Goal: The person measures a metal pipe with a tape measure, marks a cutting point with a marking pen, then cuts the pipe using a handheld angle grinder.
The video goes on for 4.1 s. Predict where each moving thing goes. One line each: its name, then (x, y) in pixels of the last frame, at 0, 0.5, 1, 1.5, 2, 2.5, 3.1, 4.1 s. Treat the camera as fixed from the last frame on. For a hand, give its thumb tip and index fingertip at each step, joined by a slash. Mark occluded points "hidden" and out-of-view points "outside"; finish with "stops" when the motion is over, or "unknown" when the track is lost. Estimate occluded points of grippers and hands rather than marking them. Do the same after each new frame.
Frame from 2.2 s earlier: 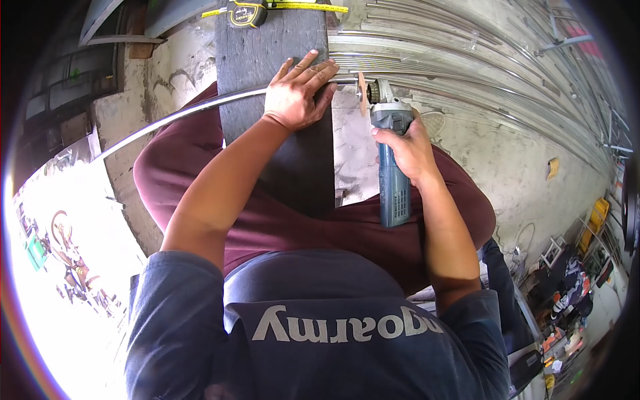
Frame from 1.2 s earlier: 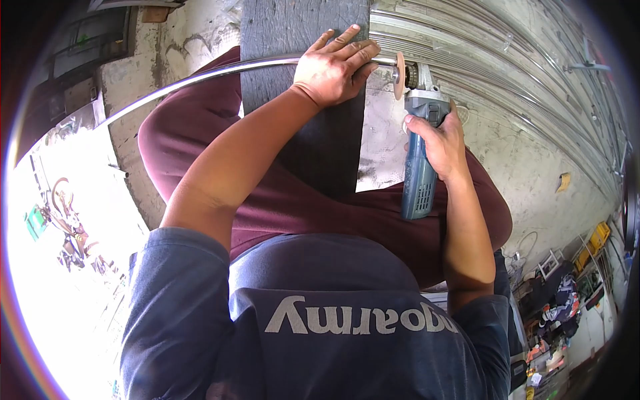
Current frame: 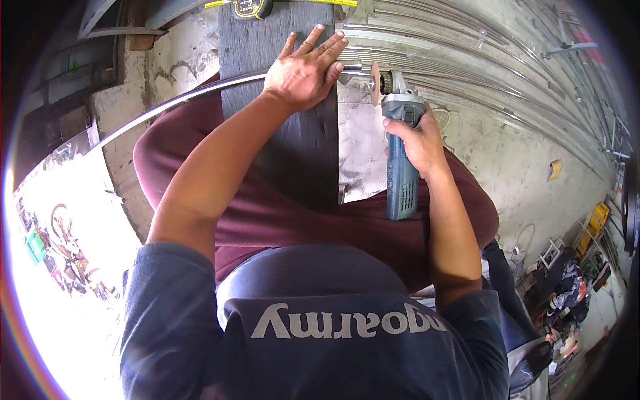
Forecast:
blue angle grinder: (401, 143) (398, 139) (396, 139) (407, 136) (407, 138) (427, 112) (427, 103) (467, 124)
thin steel pipe: (222, 84) (221, 85) (221, 85) (220, 85) (220, 98) (170, 126) (101, 165) hidden
right hand: (387, 121)/(400, 106) (382, 118)/(399, 98) (380, 118)/(403, 98) (404, 108)/(400, 104) (419, 104)/(401, 111) (440, 82)/(422, 88) (424, 77)/(418, 75) (489, 103)/(472, 85)

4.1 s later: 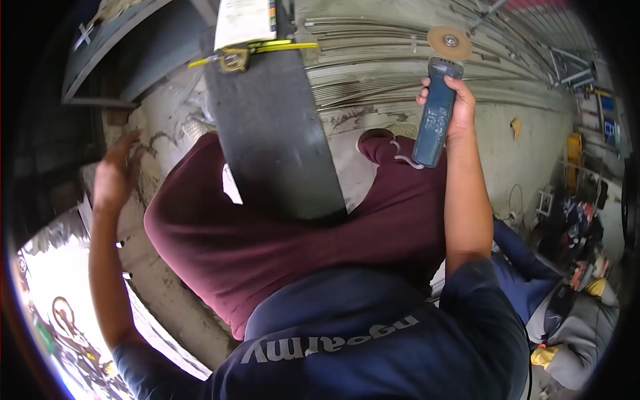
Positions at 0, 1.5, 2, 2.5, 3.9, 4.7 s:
blue angle grinder: (439, 102) (462, 102) (431, 127) (417, 111) (433, 103) (432, 98)
thicker shiny steel pipe: hidden (470, 47) (508, 42) (498, 43) (498, 44) (493, 41)
left hand: (137, 151)/(135, 132) (404, 47)/(393, 44) (475, 42)/(459, 30) (489, 39)/(473, 45) (489, 45)/(466, 46) (480, 48)/(458, 27)
right hand: (449, 79)/(431, 73) (482, 84)/(451, 81) (455, 107)/(411, 73) (402, 122)/(413, 63) (421, 101)/(430, 56) (417, 99)/(430, 53)

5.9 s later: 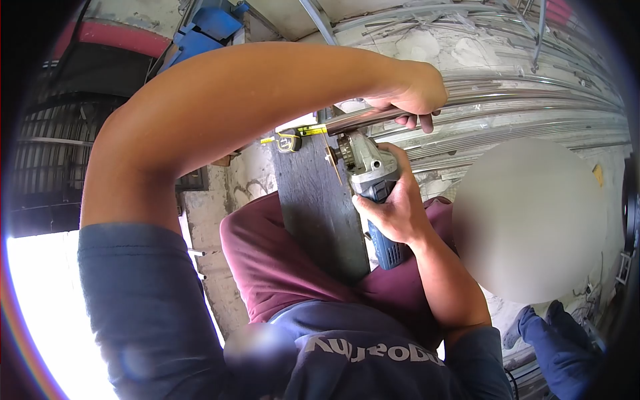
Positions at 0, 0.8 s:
left hand: (452, 99)/(429, 123) (441, 110)/(419, 98)

